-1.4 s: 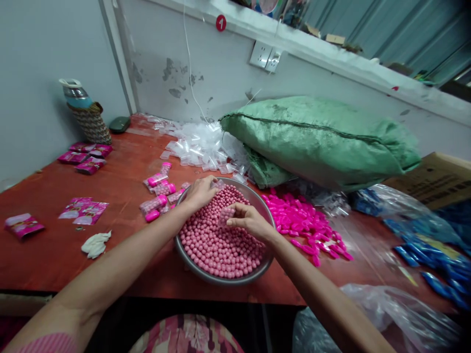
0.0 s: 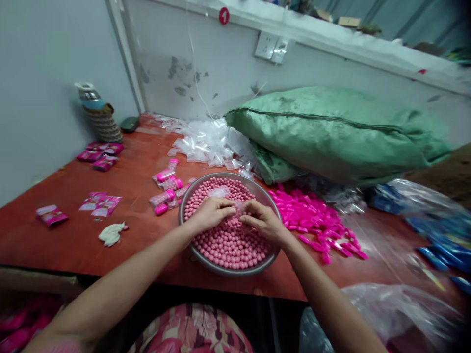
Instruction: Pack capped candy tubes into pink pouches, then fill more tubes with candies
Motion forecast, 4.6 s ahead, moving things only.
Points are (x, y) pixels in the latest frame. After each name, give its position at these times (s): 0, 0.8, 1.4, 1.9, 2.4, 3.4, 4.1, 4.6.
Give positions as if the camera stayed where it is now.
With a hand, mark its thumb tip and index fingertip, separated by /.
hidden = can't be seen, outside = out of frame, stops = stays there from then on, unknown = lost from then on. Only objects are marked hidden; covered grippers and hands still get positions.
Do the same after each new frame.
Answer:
clear plastic candy tube: (238, 208) (94, 218) (174, 214) (220, 211) (246, 223) (221, 226) stops
bright pink tube caps: hidden hidden hidden hidden hidden (228, 225) (222, 218) (235, 220)
left hand: (235, 211)/(241, 210) (91, 219)/(101, 206) unknown
right hand: (241, 218)/(243, 215) (135, 280)/(125, 281) (120, 247)/(117, 246) (302, 233)/(296, 228) (322, 237)/(317, 227) (235, 230)/(225, 221) (229, 225)/(218, 215) (244, 215)/(231, 216)

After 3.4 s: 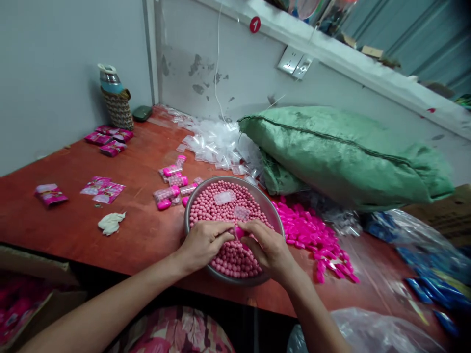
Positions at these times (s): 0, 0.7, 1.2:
left hand: (235, 234)/(241, 234) (232, 229)/(239, 231) (235, 232)/(244, 224)
right hand: (245, 239)/(237, 228) (240, 233)/(231, 220) (258, 225)/(243, 223)

